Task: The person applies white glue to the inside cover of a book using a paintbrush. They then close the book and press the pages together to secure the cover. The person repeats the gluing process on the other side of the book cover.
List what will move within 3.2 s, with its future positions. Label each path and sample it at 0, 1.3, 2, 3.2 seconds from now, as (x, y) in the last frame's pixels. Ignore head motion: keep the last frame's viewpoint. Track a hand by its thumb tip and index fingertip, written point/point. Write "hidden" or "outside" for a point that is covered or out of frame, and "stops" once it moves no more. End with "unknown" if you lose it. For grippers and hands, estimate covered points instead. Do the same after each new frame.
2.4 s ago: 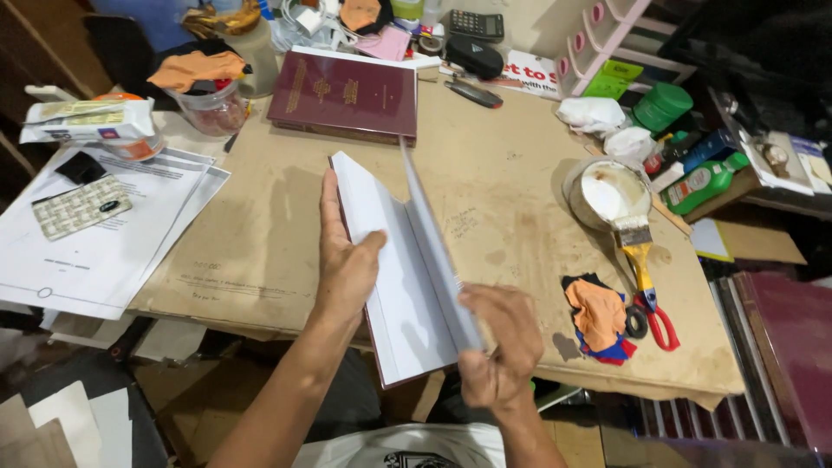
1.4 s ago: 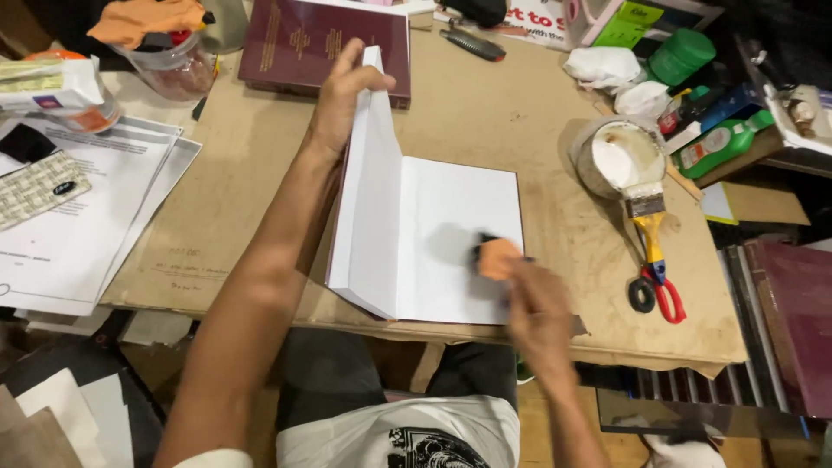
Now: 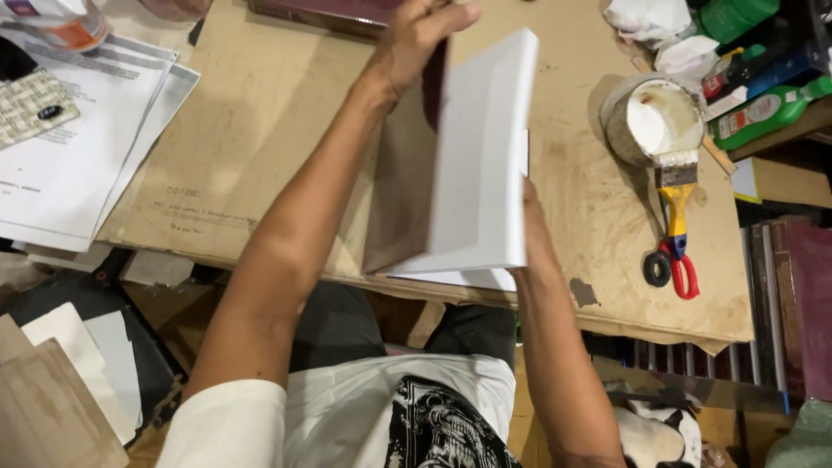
maroon hardcover book with white endpapers: (452, 175) (417, 182) (430, 178) hidden
orange, blue and black cloth wad: hidden (419, 204) (430, 245) (433, 293)
left hand: (472, 10)/(466, 10) (418, 15)/(388, 31) (427, 26)/(416, 16) unknown
right hand: (460, 201)/(462, 194) (398, 225)/(384, 206) (411, 286)/(402, 267) (388, 304)/(388, 316)

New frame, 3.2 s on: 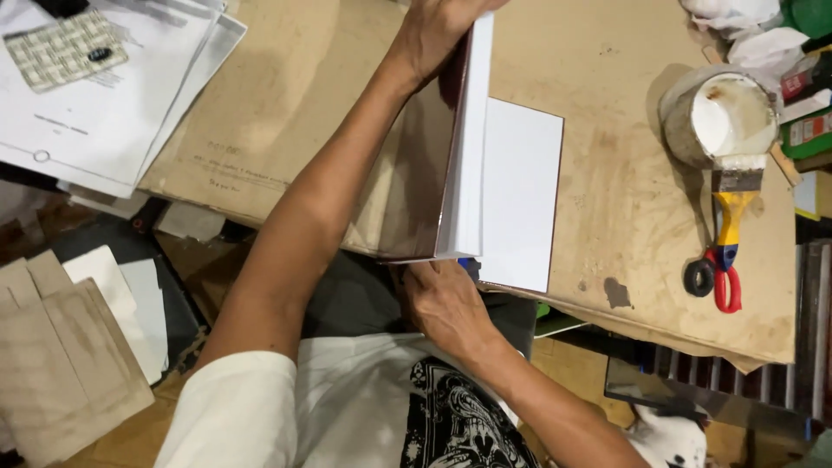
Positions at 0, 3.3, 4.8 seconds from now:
orange, blue and black cloth wad: (467, 268) (450, 233) (585, 288)
right hand: (417, 274)/(416, 286) (414, 264)/(419, 266) (577, 299)/(572, 296)

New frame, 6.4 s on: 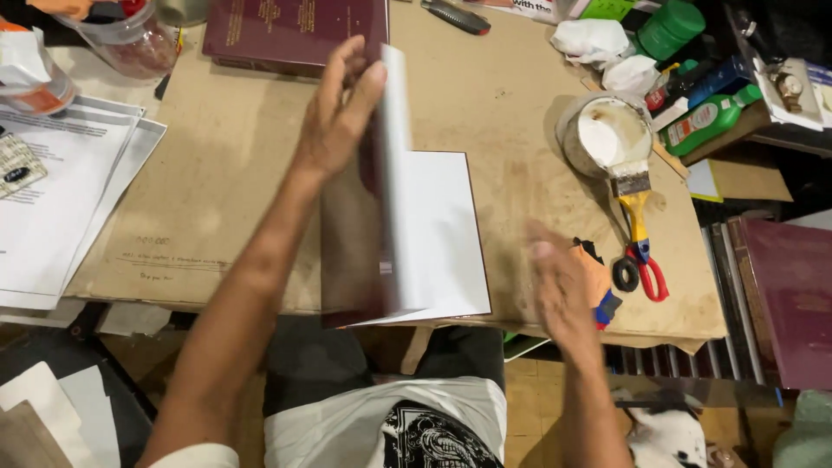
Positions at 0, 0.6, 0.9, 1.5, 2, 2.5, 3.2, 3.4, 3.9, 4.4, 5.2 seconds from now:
maroon hardcover book with white endpapers: (397, 221) (412, 227) (409, 221) (336, 231) (345, 233) (352, 236) (347, 235) stops
yellow and blue paintbrush: (633, 208) (633, 208) (655, 198) (650, 130) (677, 143) (676, 155) (586, 177) (455, 243) (428, 182) (381, 128) (427, 194)
left hand: (377, 72)/(363, 38) (403, 322)/(395, 274) (363, 311)/(340, 270) (280, 305)/(304, 327) (383, 232)/(368, 197) (410, 293)/(400, 252) (429, 370)/(441, 329) (406, 369)/(441, 330) (412, 363)/(436, 333) (416, 359)/(438, 335) (416, 357)/(437, 334)
right hand: (548, 266)/(522, 234) (639, 206)/(609, 209) (675, 194)/(659, 208) (632, 125)/(646, 153) (681, 130)/(675, 136) (704, 156)/(680, 163) (575, 177)/(580, 186) (434, 266)/(428, 252) (430, 201)/(429, 182) (378, 144)/(376, 133) (429, 216)/(420, 195)

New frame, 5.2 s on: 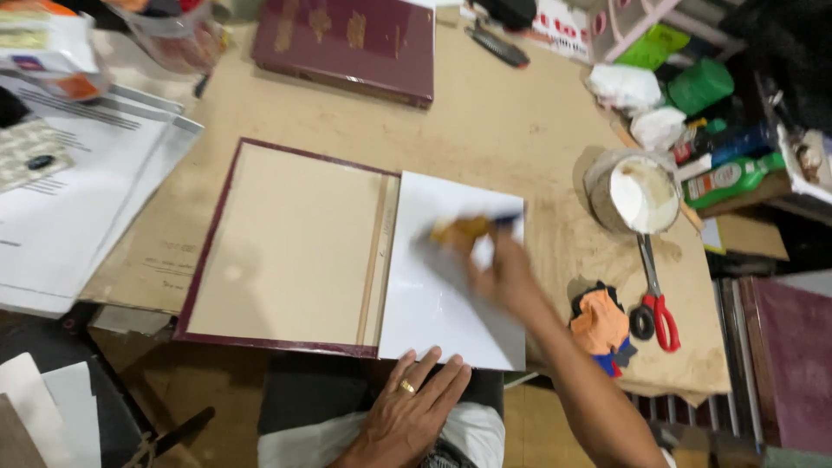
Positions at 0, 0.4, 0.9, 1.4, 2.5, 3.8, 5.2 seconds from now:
yellow and blue paintbrush: (468, 229) (507, 167) (557, 179) (576, 175) (426, 269) (494, 288) (461, 306)
left hand: (443, 394)/(466, 371) (441, 391)/(467, 368) (440, 390)/(468, 367) (445, 390)/(472, 367) (387, 183)/(402, 186) (394, 195)/(405, 205) (393, 197)/(405, 206)
right hand: (468, 251)/(462, 229) (489, 189)/(490, 178) (538, 188)/(539, 186) (549, 186)/(556, 182) (429, 281)/(418, 275) (473, 292)/(452, 297) (452, 321)/(433, 322)

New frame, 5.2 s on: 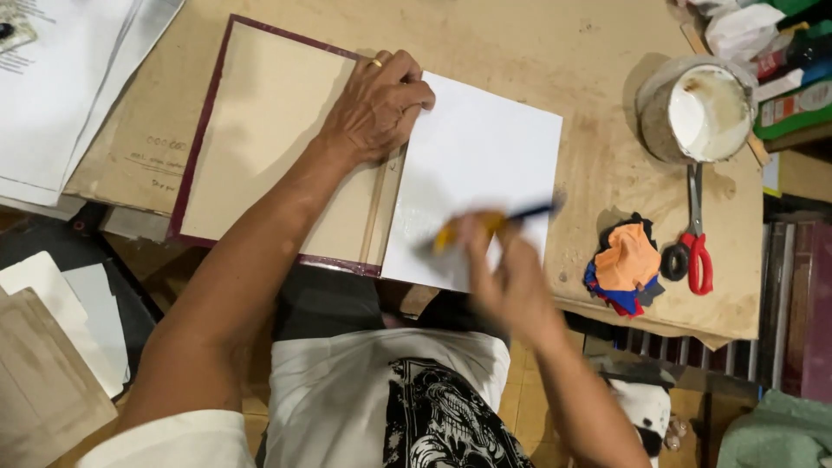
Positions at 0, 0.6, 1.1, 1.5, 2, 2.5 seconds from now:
yellow and blue paintbrush: (478, 225) (539, 217) (605, 279) (546, 272) (614, 229) (598, 248)
left hand: (409, 101)/(422, 113) (409, 98)/(423, 111) (406, 101)/(424, 111) (407, 98)/(427, 109) (422, 157)/(429, 156) (414, 270)/(416, 258)
right hand: (467, 240)/(445, 243) (517, 210)/(487, 232) (569, 274)/(547, 293) (528, 263)/(516, 273) (583, 232)/(601, 215) (563, 251)/(573, 238)

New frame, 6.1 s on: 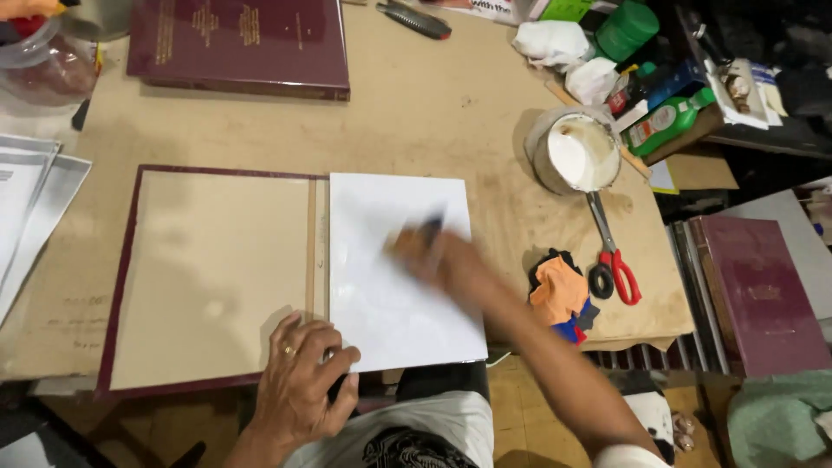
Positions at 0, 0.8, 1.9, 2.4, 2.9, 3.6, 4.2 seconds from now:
yellow and blue paintbrush: (413, 237) (372, 222) (334, 434) (424, 356) (493, 300) (494, 300) (596, 289)
left hand: (355, 378)/(353, 358) (354, 380)/(354, 360) (292, 271)/(313, 257) (336, 261)/(343, 256) (338, 267)/(346, 257) (339, 266)/(346, 261) (361, 327)/(361, 314)
right hand: (410, 241)/(412, 261) (368, 235)/(359, 226) (347, 425)/(335, 421) (420, 382)/(409, 375) (469, 326)/(459, 311) (477, 311)/(471, 301) (580, 292)/(587, 281)

